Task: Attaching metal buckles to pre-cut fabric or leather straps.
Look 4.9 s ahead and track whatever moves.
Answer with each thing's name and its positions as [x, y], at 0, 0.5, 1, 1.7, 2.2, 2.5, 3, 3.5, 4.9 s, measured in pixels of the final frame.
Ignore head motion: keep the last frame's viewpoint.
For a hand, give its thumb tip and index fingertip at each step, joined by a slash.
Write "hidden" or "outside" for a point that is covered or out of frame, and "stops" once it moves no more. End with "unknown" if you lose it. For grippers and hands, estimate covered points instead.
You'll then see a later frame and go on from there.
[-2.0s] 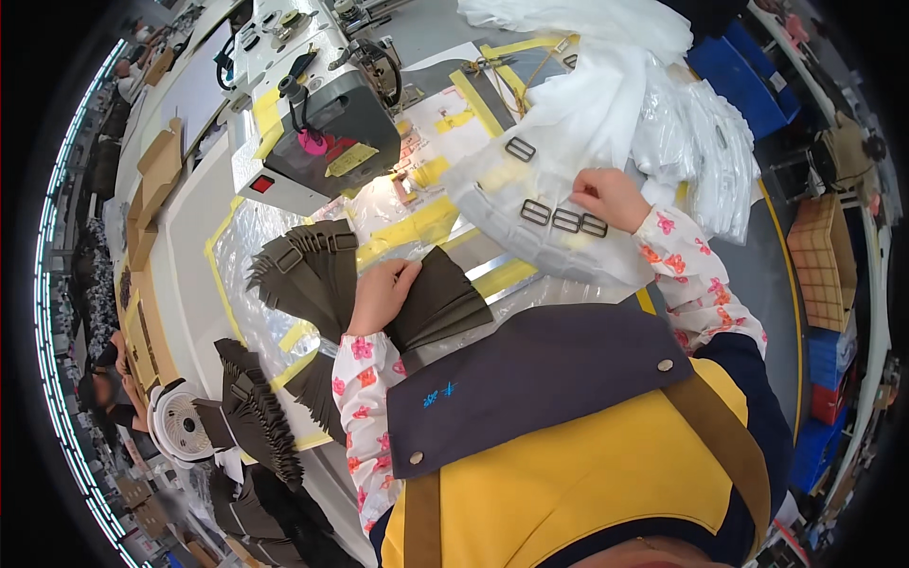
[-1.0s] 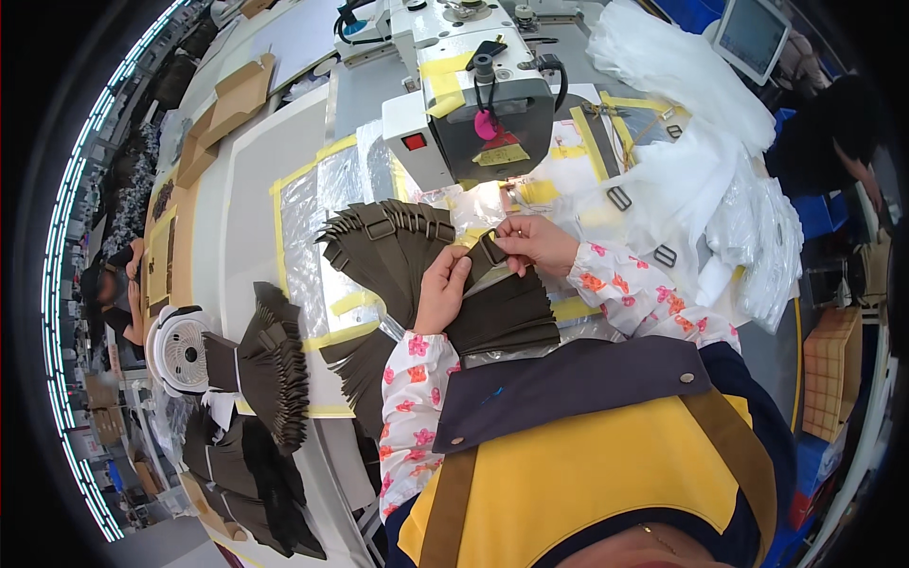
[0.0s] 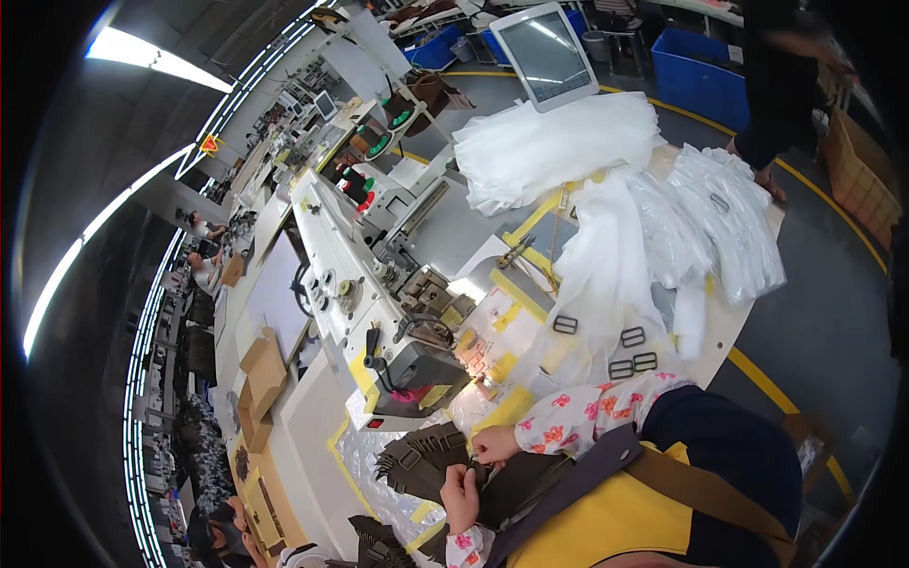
metal slide buckle: [473, 461] [476, 465] [458, 444] [461, 444] [461, 444] hidden hidden hidden hidden
metal slide buckle: [632, 337] [632, 337] [623, 339] [610, 343] [495, 448] [493, 449] [486, 457] [461, 441] hidden
metal slide buckle: [565, 325] [565, 325] [565, 325] [565, 325] [565, 325] [565, 325] [565, 325] [565, 325] [484, 463]
olive webbing strap: [474, 470] [475, 475] [457, 453] [464, 452] hidden hidden hidden hidden hidden
olive webbing strap: hidden hidden hidden [510, 446] [492, 458] [499, 451] [488, 465] [458, 451] hidden
left hand: [471, 469]/[467, 472] [481, 474]/[470, 460] [466, 456]/[457, 446] [503, 448]/[500, 446] [480, 455]/[481, 452] [481, 453]/[475, 447] [487, 466]/[479, 467] [459, 447]/[451, 441] [469, 447]/[475, 442]
right hand: [477, 461]/[483, 456] [481, 464]/[481, 459] [598, 339]/[598, 332] [615, 340]/[613, 335] [496, 437]/[493, 438] [492, 442]/[493, 440] [493, 460]/[498, 452] [524, 375]/[524, 370] [496, 448]/[489, 436]

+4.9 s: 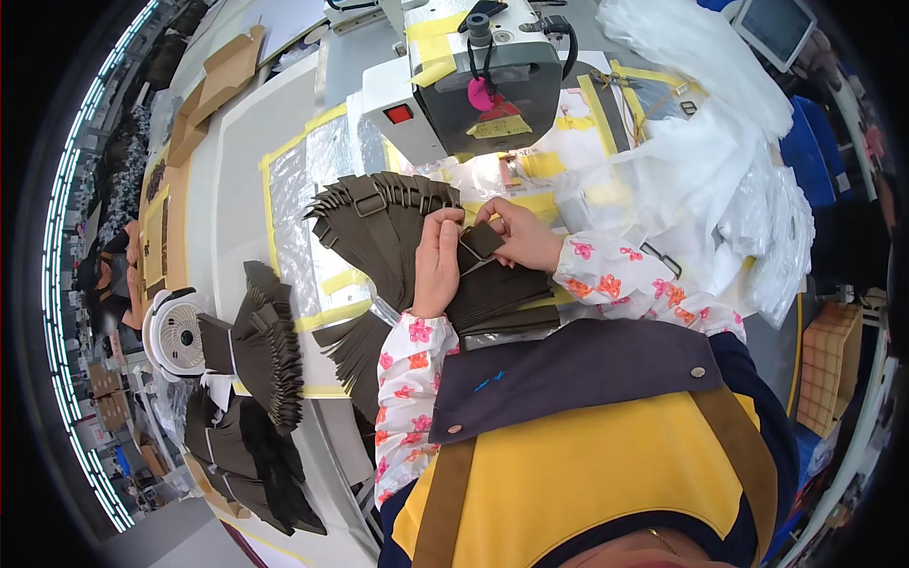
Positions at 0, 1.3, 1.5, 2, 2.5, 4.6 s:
metal slide buckle: [470, 253] [454, 218] [458, 215] [474, 220] [474, 220] hidden
metal slide buckle: [648, 254] [648, 254] [648, 254] [645, 239] [566, 242] [401, 211]
olive webbing strap: [479, 244] [445, 228] [451, 224] [462, 238] [462, 238] hidden
olive webbing strap: hidden hidden hidden [503, 265] [506, 269] [399, 224]
left hand: [458, 223]/[466, 221] [446, 228]/[434, 229] [440, 226]/[434, 215] [492, 263]/[488, 260] [491, 271]/[489, 270] [399, 207]/[389, 203]
right hand: [482, 243]/[480, 224] [586, 193]/[589, 192] [660, 231]/[665, 223] [644, 244]/[650, 237] [576, 249]/[567, 237] [672, 257]/[677, 248]

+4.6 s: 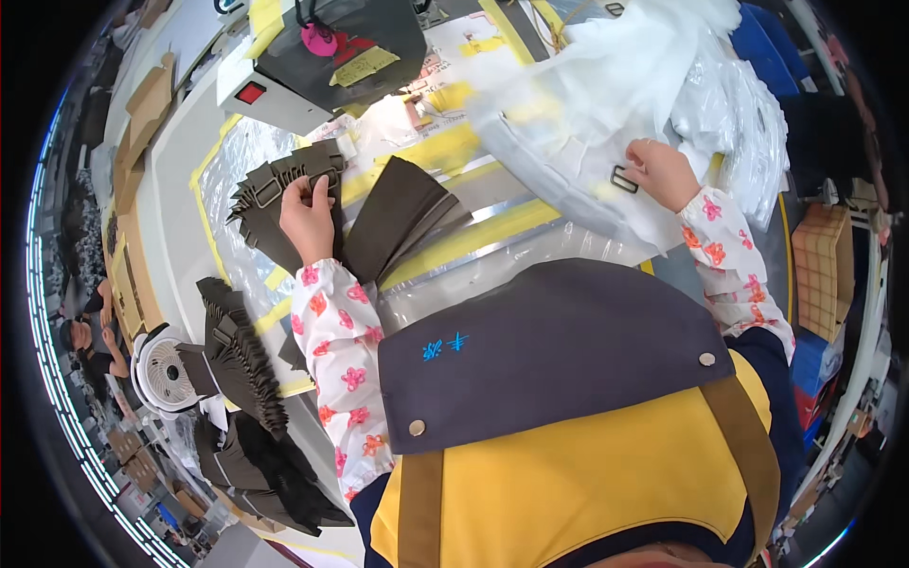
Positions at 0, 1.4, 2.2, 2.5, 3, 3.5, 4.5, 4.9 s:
metal slide buckle: [325, 182] [357, 169] stops
metal slide buckle: [625, 179] [445, 246] [424, 265] [419, 268] hidden hidden hidden [466, 273]
olive webbing strap: [327, 196] [348, 203] stops
olive webbing strap: hidden [431, 245] [433, 266] [421, 265] [466, 246] [452, 261] stops
bunch of translucent plastic sleeves: [604, 106] [604, 106] [604, 106] [604, 106] [616, 115] [621, 101] [637, 81] [644, 77]
left hand: [323, 179]/[314, 178] [418, 247]/[420, 241] [420, 279]/[413, 279] [427, 277]/[410, 262] [495, 255]/[487, 223] [544, 220]/[564, 204] [498, 234]/[492, 223] [428, 223]/[427, 210]
right hand: [631, 168]/[635, 157] [447, 229]/[448, 229] [437, 264]/[446, 262] [440, 273]/[444, 266] [643, 77]/[661, 51] [686, 6]/[687, 3] [546, 176]/[548, 165] [545, 180]/[538, 169]

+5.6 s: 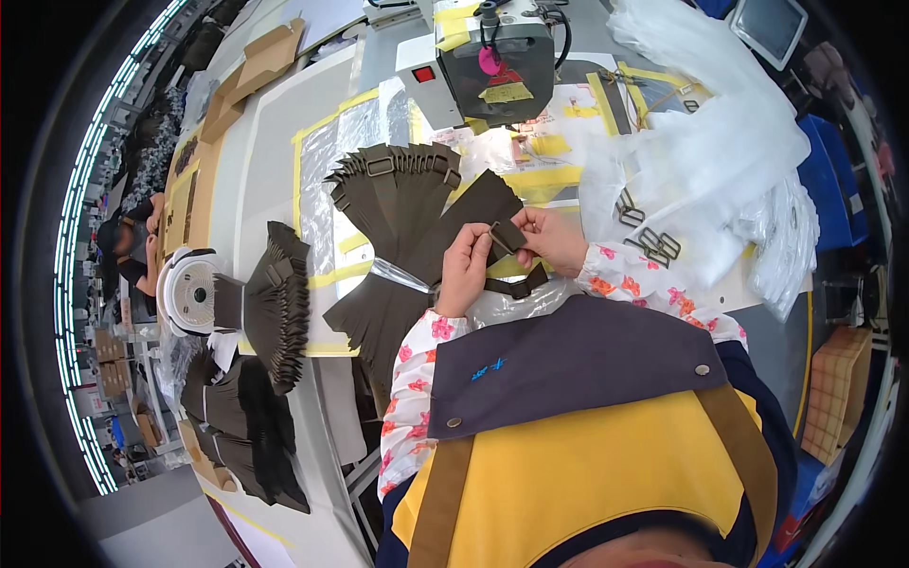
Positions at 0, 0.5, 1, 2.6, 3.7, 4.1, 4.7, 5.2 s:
metal slide buckle: [501, 237] [483, 248] [486, 252] hidden hidden hidden hidden hidden
metal slide buckle: [632, 216] [632, 216] [632, 216] [568, 217] [544, 223] [510, 248] [488, 253] [494, 263]
olive webbing strap: [504, 239] [490, 259] [478, 259] [509, 300] [509, 300] [509, 300] hidden hidden
olive webbing strap: hidden hidden hidden [503, 209] [526, 230] [516, 244] [486, 263] [492, 259]
left hand: [487, 234]/[491, 233] [479, 259]/[474, 259] [483, 266]/[471, 250] [495, 241]/[501, 215] [514, 228]/[512, 226] [504, 223]/[505, 221] [482, 257]/[474, 257] [504, 259]/[490, 256]
right hand: [509, 234]/[508, 232] [492, 252]/[498, 250] [497, 254]/[501, 251] [578, 220]/[570, 201] [552, 220]/[549, 215] [517, 240]/[515, 240] [494, 260]/[499, 260] [512, 263]/[515, 259]

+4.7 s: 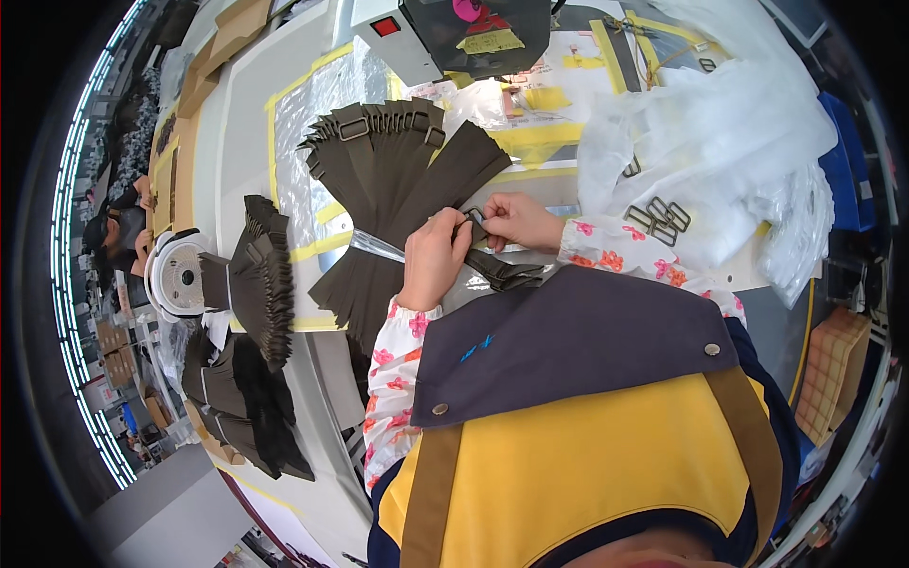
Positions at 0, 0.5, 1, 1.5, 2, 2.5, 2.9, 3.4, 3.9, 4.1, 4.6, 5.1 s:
metal slide buckle: [659, 210] [659, 210] [652, 206] [649, 178] [501, 182] [479, 201] [463, 215] [489, 213] hidden hidden hidden hidden
metal slide buckle: hidden hidden [625, 128] [625, 128] hidden hidden hidden hidden [616, 124] [610, 121] [568, 156] [492, 205]
olive webbing strap: [474, 230] [480, 227] [508, 251] [508, 251] hidden hidden hidden hidden hidden hidden hidden hidden
olive webbing strap: hidden hidden [493, 157] [503, 187] [486, 196] [506, 212] [464, 225] [500, 201] hidden hidden hidden hidden
olive webbing strap: hidden hidden hidden hidden hidden hidden hidden hidden hidden [491, 161] [501, 191] [498, 205]
left hand: [468, 226]/[460, 225] [493, 227]/[477, 224] [495, 188]/[493, 167] [480, 192]/[481, 181] [469, 193]/[473, 188] [486, 212]/[486, 203] [457, 219]/[447, 218] [499, 221]/[494, 210] [489, 190]/[490, 166] [482, 187]/[483, 159] [485, 193]/[485, 186] [474, 193]/[480, 192]
right hand: [483, 226]/[488, 226] [502, 232]/[505, 227] [652, 215]/[657, 205] [660, 180]/[656, 179] [509, 181]/[508, 172] [493, 200]/[491, 197] [474, 218]/[477, 218] [535, 209]/[537, 201] [616, 131]/[624, 119] [614, 131]/[619, 117] [579, 147]/[572, 145] [496, 199]/[496, 199]

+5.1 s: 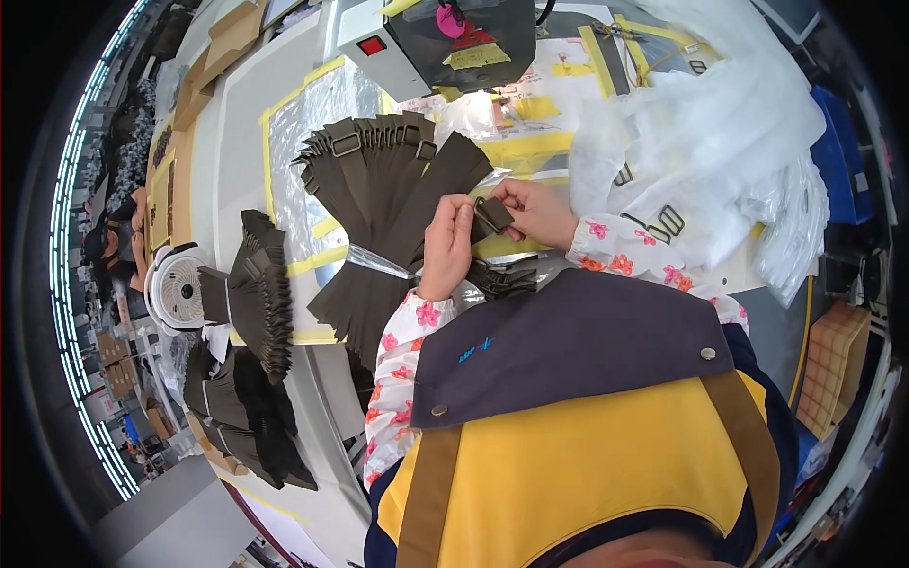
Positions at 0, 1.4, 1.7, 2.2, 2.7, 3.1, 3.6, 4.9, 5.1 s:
metal slide buckle: [486, 216] [502, 236] hidden hidden hidden hidden hidden hidden hidden
metal slide buckle: [622, 175] [622, 175] [621, 170] [652, 150] [512, 186] [488, 205] [461, 226] hidden hidden
metal slide buckle: [670, 220] [670, 220] [670, 220] [670, 220] [670, 220] [670, 220] [670, 220] [671, 214] [648, 183]
olive webbing strap: [491, 216] [508, 233] [510, 251] [510, 251] hidden hidden hidden hidden hidden
olive webbing strap: hidden hidden [478, 166] [483, 180] [480, 203] [486, 213] [461, 238] [513, 261] [513, 261]
left hand: [468, 205]/[474, 204] [504, 228]/[492, 229] [485, 200]/[482, 179] [472, 202]/[474, 181] [468, 199]/[467, 197] [472, 211]/[470, 202] [448, 237]/[441, 232] [481, 205]/[476, 182] [474, 204]/[468, 177]
right hand: [490, 210]/[491, 210] [574, 193]/[577, 186] [615, 174]/[623, 163] [657, 150]/[654, 154] [520, 180]/[513, 184] [483, 206]/[480, 205] [465, 227]/[469, 228] [673, 215]/[679, 206] [664, 189]/[665, 180]

